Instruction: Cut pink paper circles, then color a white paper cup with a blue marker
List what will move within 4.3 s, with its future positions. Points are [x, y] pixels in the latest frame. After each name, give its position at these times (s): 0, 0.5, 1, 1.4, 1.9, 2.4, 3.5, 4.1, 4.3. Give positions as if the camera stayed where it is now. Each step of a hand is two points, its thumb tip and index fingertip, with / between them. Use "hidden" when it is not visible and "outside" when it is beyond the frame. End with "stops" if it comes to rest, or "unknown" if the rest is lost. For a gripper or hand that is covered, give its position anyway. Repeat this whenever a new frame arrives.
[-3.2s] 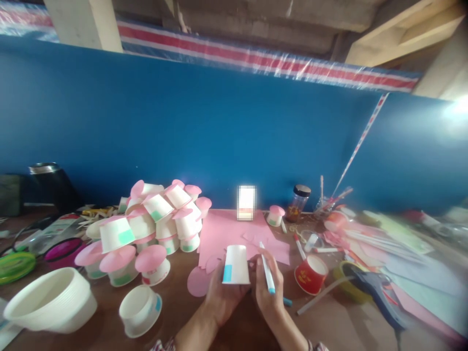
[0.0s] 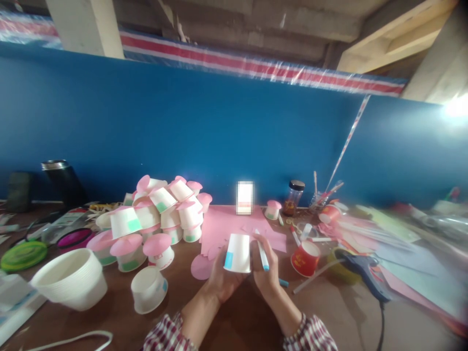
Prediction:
white paper cup with blue patch: [238, 253] [238, 253] [237, 253] [237, 254] [238, 253] [236, 252] [244, 262] [235, 253] [235, 253]
white marker with blue end: [263, 253] [262, 252] [262, 252] [262, 252] [262, 252] [261, 245] [255, 231] [244, 226] [243, 226]
left hand: [233, 244]/[246, 242] [231, 242]/[247, 241] [231, 242]/[246, 241] [231, 243]/[245, 242] [232, 243]/[245, 244] [231, 242]/[246, 242] [238, 243]/[251, 251] [230, 239]/[246, 240] [228, 239]/[245, 239]
right hand: [255, 245]/[252, 238] [255, 244]/[252, 238] [255, 244]/[252, 238] [254, 246]/[252, 237] [254, 246]/[252, 238] [259, 247]/[261, 229] [256, 246]/[247, 234] [259, 242]/[256, 240] [251, 250]/[248, 241]

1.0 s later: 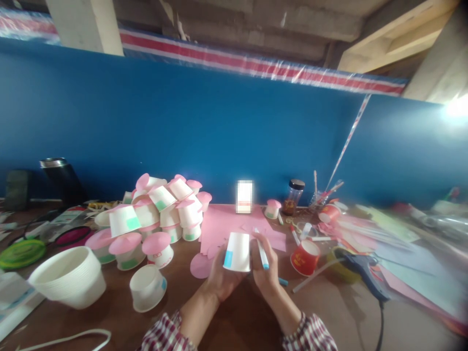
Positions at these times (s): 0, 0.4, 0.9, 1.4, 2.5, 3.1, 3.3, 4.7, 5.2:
white paper cup with blue patch: [237, 252] [237, 253] [237, 252] [236, 251] [243, 261] [235, 252] [234, 252] [226, 245] [225, 243]
white marker with blue end: [262, 251] [261, 251] [262, 251] [261, 244] [254, 230] [244, 225] [243, 225] [232, 219] [231, 218]
left hand: [231, 241]/[246, 240] [231, 242]/[245, 241] [231, 242]/[244, 243] [230, 241]/[245, 241] [238, 242]/[251, 250] [229, 238]/[246, 239] [228, 238]/[244, 238] [221, 234]/[234, 230] [220, 234]/[234, 231]
right hand: [254, 243]/[251, 237] [254, 245]/[251, 236] [254, 245]/[251, 237] [259, 246]/[261, 228] [256, 245]/[247, 233] [259, 241]/[255, 239] [251, 249]/[247, 240] [251, 252]/[249, 260] [251, 246]/[255, 258]

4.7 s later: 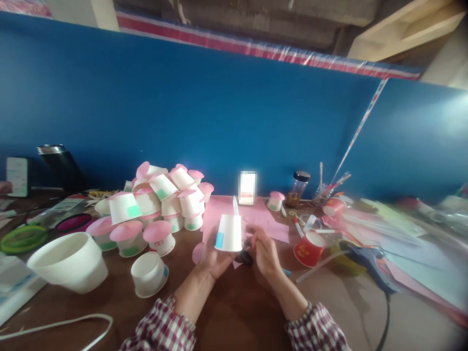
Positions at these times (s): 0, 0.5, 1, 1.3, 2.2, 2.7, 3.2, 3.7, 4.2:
white paper cup with blue patch: [229, 234] [228, 232] [228, 233] [229, 234] [232, 236] [232, 237] [234, 238] [241, 247] [242, 247]
white marker with blue end: [235, 208] [234, 207] [235, 207] [236, 207] [241, 211] [241, 211] [243, 212] [253, 218] [255, 219]
left hand: [224, 223]/[237, 220] [223, 223]/[237, 220] [222, 223]/[237, 218] [225, 223]/[238, 219] [228, 225]/[241, 230] [227, 225]/[242, 230] [228, 226]/[244, 228] [234, 229]/[248, 237] [235, 230]/[248, 239]

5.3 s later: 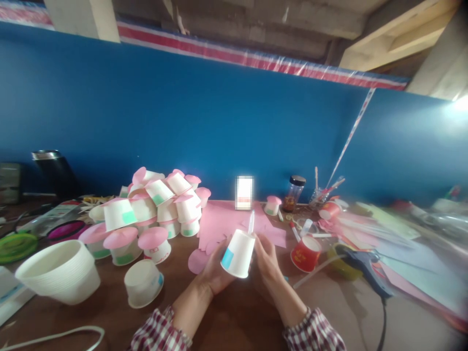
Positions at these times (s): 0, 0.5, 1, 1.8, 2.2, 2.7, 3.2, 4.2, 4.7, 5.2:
white paper cup with blue patch: [238, 253] [239, 253] [239, 253] [239, 254] [239, 254] [239, 254] [239, 254] [221, 234] [221, 235] [232, 246]
white marker with blue end: [252, 223] [252, 223] [252, 223] [252, 223] [251, 224] [251, 223] [257, 225] [266, 235] [268, 236] [251, 220]
left hand: [232, 236]/[244, 244] [232, 236]/[244, 243] [232, 236]/[243, 243] [232, 236]/[244, 243] [232, 235]/[245, 243] [232, 235]/[245, 244] [232, 235]/[246, 244] [216, 227]/[227, 226] [215, 227]/[226, 226] [225, 232]/[240, 233]
right hand: [253, 233]/[247, 240] [253, 234]/[247, 240] [252, 234]/[247, 240] [253, 234]/[247, 241] [252, 234]/[247, 241] [252, 234]/[247, 241] [256, 232]/[251, 241] [263, 241]/[262, 242] [265, 244]/[265, 242] [246, 231]/[245, 232]

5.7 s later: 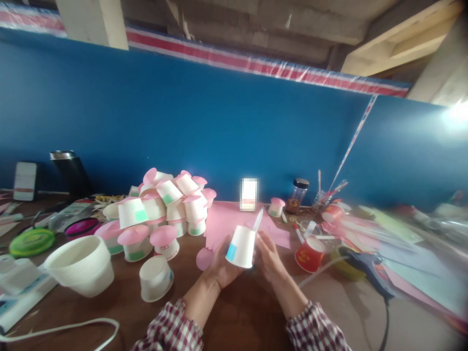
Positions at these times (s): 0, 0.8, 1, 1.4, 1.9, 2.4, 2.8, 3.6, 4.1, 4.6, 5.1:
white paper cup with blue patch: [241, 247] [242, 248] [243, 249] [241, 246] [241, 248] [242, 248] [236, 243] [231, 238] [229, 237] stops
white marker with blue end: [258, 220] [258, 222] [258, 222] [258, 221] [257, 222] [257, 222] [251, 219] [243, 216] [242, 215] stops
left hand: [236, 234]/[250, 235] [235, 232]/[250, 235] [237, 233]/[250, 235] [237, 234]/[250, 233] [236, 233]/[249, 236] [236, 233]/[249, 235] [230, 230]/[247, 231] [225, 227]/[237, 223] stops
right hand: [255, 233]/[253, 235] [256, 234]/[254, 236] [254, 235]/[254, 236] [254, 236]/[253, 235] [255, 234]/[251, 236] [254, 235]/[251, 235] [256, 235]/[252, 229] [252, 242]/[258, 225] [253, 241]/[258, 225] unknown

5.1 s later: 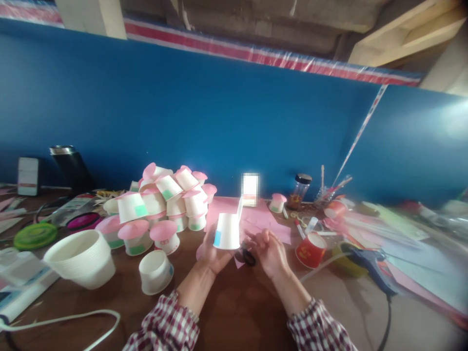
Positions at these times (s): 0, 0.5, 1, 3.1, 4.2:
white paper cup with blue patch: [227, 231] [227, 231] [227, 231] hidden [239, 241]
white marker with blue end: [240, 208] [240, 208] [241, 208] hidden [272, 224]
right hand: [260, 234]/[267, 242] [261, 234]/[267, 242] [263, 233]/[270, 241] [256, 241]/[254, 242] [269, 226]/[264, 232]

